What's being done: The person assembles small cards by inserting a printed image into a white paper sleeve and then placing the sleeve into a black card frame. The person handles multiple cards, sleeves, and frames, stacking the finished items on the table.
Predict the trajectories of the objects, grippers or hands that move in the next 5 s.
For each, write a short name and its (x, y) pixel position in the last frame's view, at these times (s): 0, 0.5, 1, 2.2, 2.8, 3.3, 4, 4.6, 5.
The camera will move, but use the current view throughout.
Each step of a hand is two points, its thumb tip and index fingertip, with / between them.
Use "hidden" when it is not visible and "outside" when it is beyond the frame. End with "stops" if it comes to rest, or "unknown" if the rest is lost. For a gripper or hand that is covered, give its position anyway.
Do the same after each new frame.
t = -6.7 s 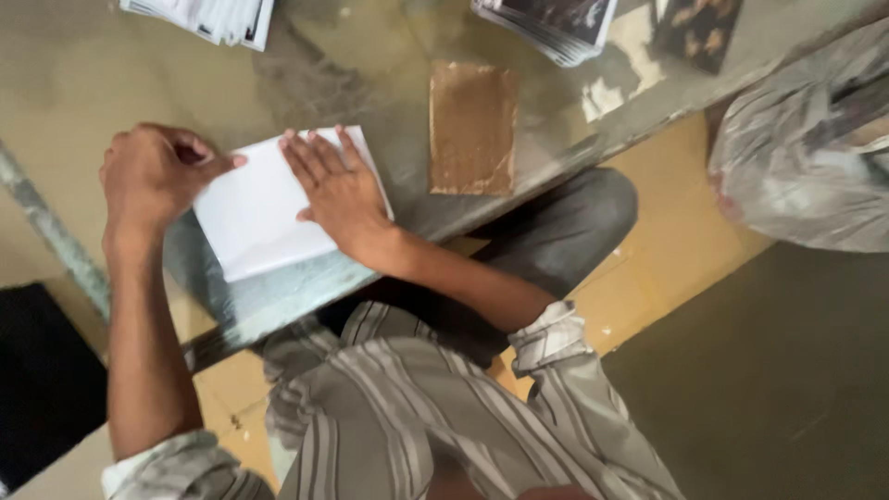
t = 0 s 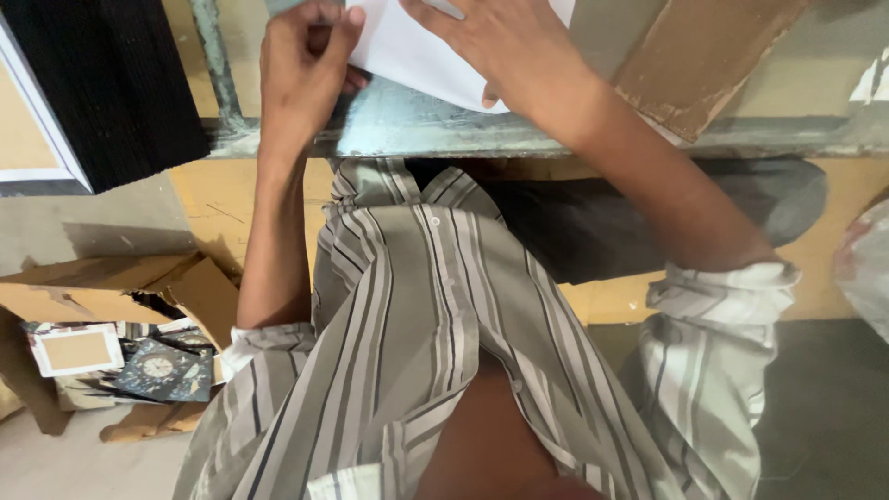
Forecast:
clock-print paper sheet with white back: (458, 35) (474, 23) (467, 9) (473, 42) (460, 25) (436, 42) (454, 9) (439, 54) (449, 39)
brown cardboard backing board: (708, 49) (708, 49) (708, 49) (708, 49) (708, 49) (693, 67) hidden hidden outside
left hand: (361, 15)/(361, 21) outside outside (379, 86)/(335, 36) outside (687, 42)/outside outside unknown
right hand: (495, 80)/outside (494, 100)/outside (488, 95)/outside (496, 114)/outside (413, 70)/outside (375, 68)/(354, 4) (453, 100)/outside (439, 141)/outside (438, 131)/outside

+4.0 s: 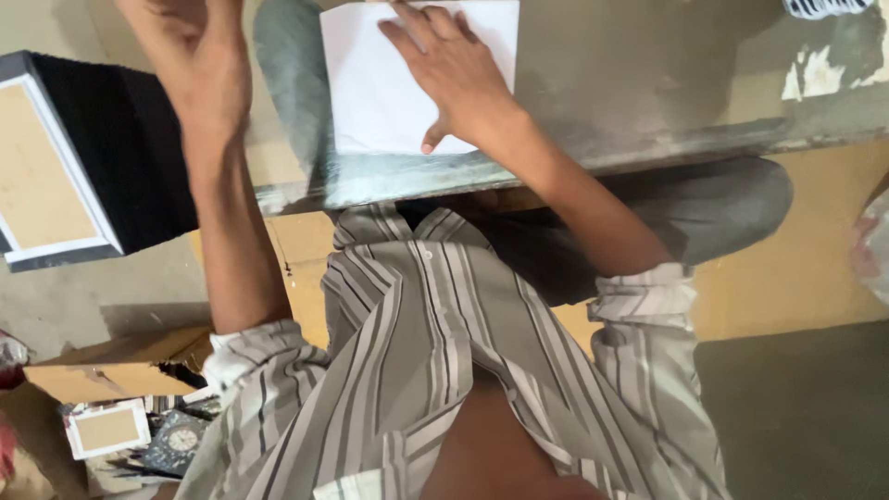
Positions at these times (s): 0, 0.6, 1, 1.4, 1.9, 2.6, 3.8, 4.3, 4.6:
clock-print paper sheet with white back: (420, 79) (413, 115) (419, 102) (423, 98) (422, 97) (430, 105) (424, 110) stops
brown cardboard backing board: hidden hidden (295, 60) (363, 97) (403, 90) (421, 98) (421, 109) (414, 112) (414, 112)
right hand: (431, 149)/(388, 23) (424, 184)/(382, 62) (422, 176)/(453, 44) (414, 171)/(493, 61) (439, 163)/(492, 118) (497, 151)/(520, 117) (496, 156)/(507, 122) (492, 155)/(503, 123) (494, 151)/(500, 123)

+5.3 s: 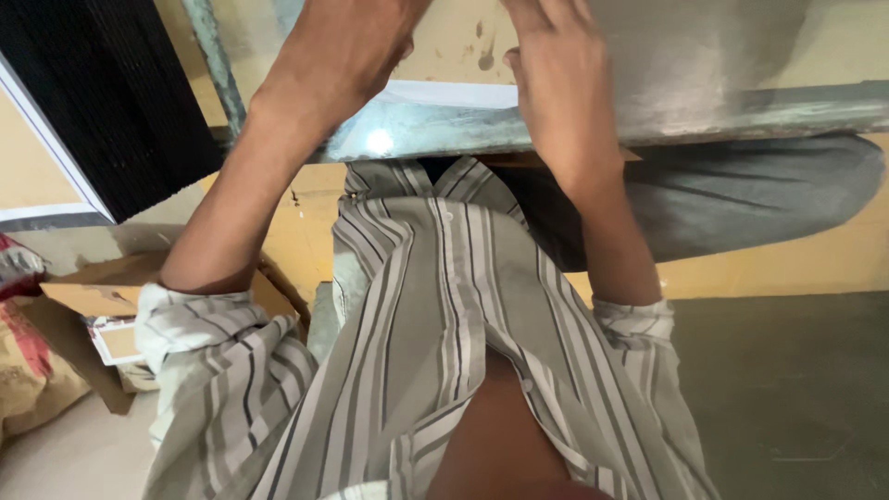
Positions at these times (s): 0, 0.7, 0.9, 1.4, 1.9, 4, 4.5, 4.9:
clock-print paper sheet with white back: (447, 39) (496, 21) (487, 7) (509, 21) (498, 57) hidden hidden (524, 1)
brown cardboard backing board: (451, 33) (498, 14) (493, 2) (511, 13) (485, 81) hidden hidden outside
right hand: (515, 60)/outside (588, 90)/(618, 63) (621, 100)/(654, 74) (626, 92)/(631, 42) (541, 104)/(554, 31) unknown

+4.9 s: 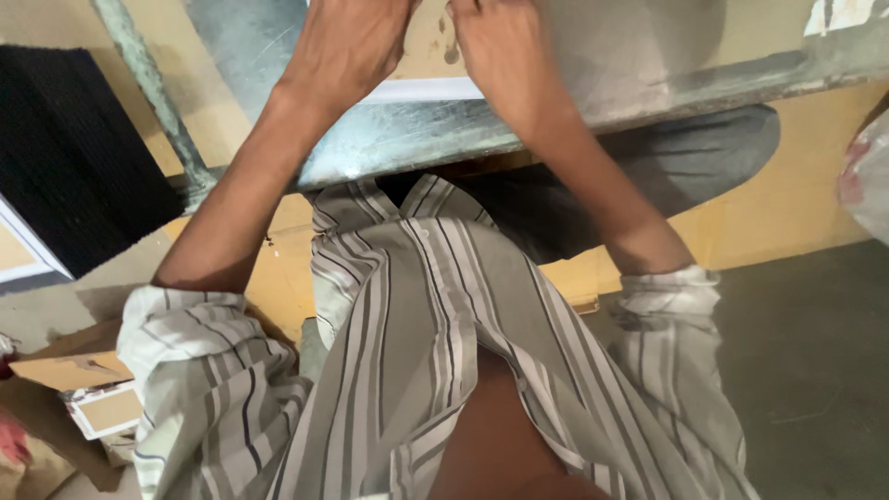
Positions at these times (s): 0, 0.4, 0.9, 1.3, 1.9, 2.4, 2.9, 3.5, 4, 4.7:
clock-print paper sheet with white back: (424, 35) (428, 35) (428, 36) (421, 37) (421, 35) (437, 36) (434, 27) (414, 28) (447, 32) (480, 53)
brown cardboard backing board: (428, 31) (428, 27) (435, 26) (426, 28) (421, 27) (437, 29) (430, 16) (421, 26) (482, 33) (491, 69)
right hand: (467, 14)/outside (417, 50)/outside (429, 67)/outside (435, 59)/outside unknown

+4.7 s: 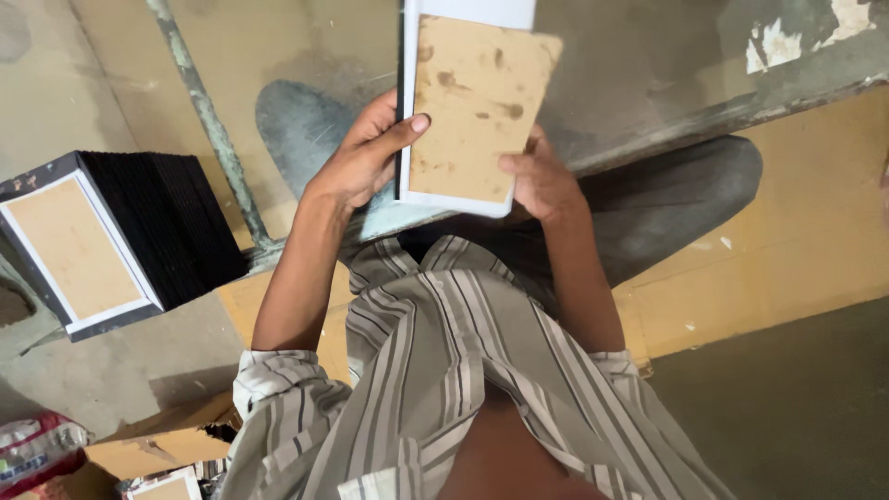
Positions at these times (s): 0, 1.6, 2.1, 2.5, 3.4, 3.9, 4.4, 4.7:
clock-print paper sheet with white back: (465, 97) (451, 80) (444, 71) (448, 68) (453, 71) (496, 163) (500, 172) (496, 179)
brown cardboard backing board: (476, 108) (451, 79) (435, 73) (446, 67) (453, 71) hidden hidden hidden
left hand: (424, 119)/(439, 91) (401, 60)/(413, 39) (400, 74)/(423, 40) (394, 62)/(410, 39) unknown
right hand: (504, 161)/(492, 103) (489, 45)/(491, 33) (455, 76)/(445, 34) (445, 96)/(490, 29) (428, 126)/(538, 46) (532, 159)/(542, 149) (536, 172)/(536, 165) (534, 172)/(533, 170)

